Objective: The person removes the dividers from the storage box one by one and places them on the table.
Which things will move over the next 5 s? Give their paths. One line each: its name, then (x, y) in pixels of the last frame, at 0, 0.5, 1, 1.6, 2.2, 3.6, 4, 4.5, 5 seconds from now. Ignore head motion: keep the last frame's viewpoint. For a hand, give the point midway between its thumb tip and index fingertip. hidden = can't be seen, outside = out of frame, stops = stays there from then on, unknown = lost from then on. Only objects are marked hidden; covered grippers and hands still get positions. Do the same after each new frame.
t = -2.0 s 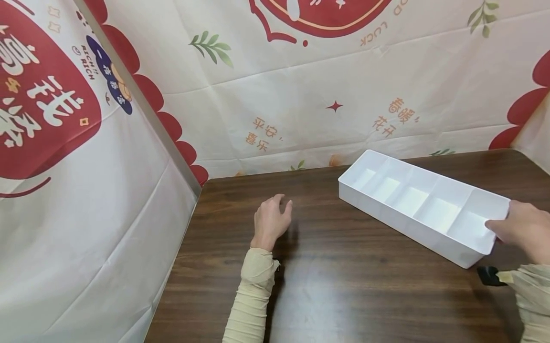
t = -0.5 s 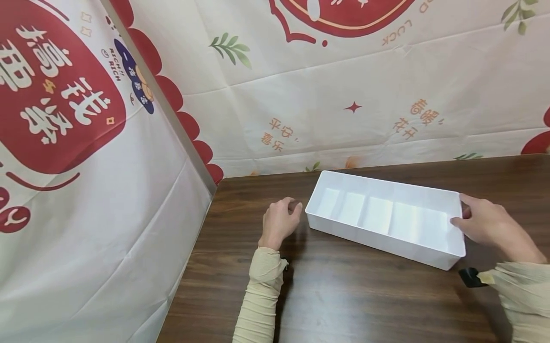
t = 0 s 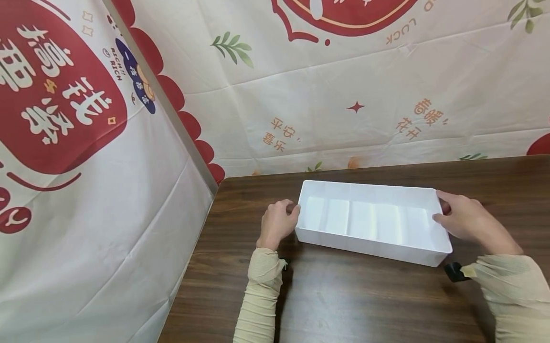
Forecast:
white plastic storage box: (372, 221) (364, 222) (361, 220) (358, 219) (355, 218) stops
white plastic divider: (406, 218) (397, 218) (392, 216) (389, 215) (386, 215) stops
left hand: (306, 205) (302, 206) (300, 207) (300, 211) (296, 214) stops
right hand: (446, 206) (433, 202) (429, 203) (427, 204) (421, 202) (392, 206) (388, 211) stops

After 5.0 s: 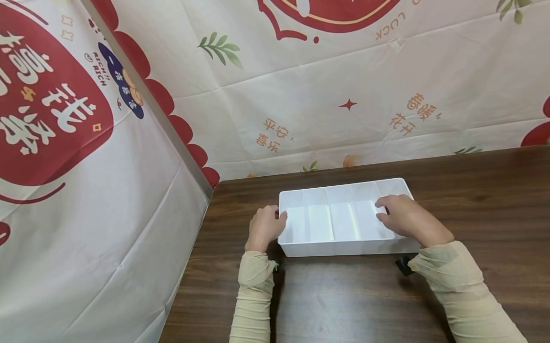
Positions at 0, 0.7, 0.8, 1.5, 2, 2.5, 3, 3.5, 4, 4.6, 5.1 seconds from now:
white plastic divider: (382, 212) (382, 211) (382, 211) (382, 210) (383, 209) (384, 209) (385, 208) (385, 208) (387, 205) stops
right hand: (385, 212) (388, 212) (388, 212) (387, 209) (387, 207) (388, 205) (389, 204) (389, 202) (390, 200) (391, 197) (393, 196)

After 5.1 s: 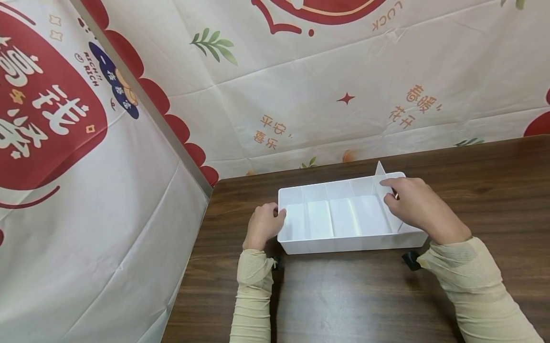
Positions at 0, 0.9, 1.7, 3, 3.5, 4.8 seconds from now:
white plastic divider: (390, 198) (392, 197) (394, 195) (401, 187) (406, 185) (453, 173)
right hand: (393, 190) (395, 187) (401, 183) (409, 179) (417, 176) (467, 163)

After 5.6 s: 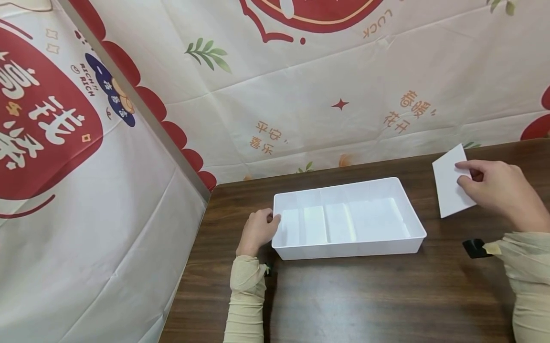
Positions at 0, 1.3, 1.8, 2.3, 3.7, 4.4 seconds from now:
white plastic divider: (455, 181) (455, 187) (453, 189) (450, 193) (446, 196) (445, 197)
right hand: (471, 172) (470, 178) (467, 180) (464, 184) (459, 188) (459, 189)

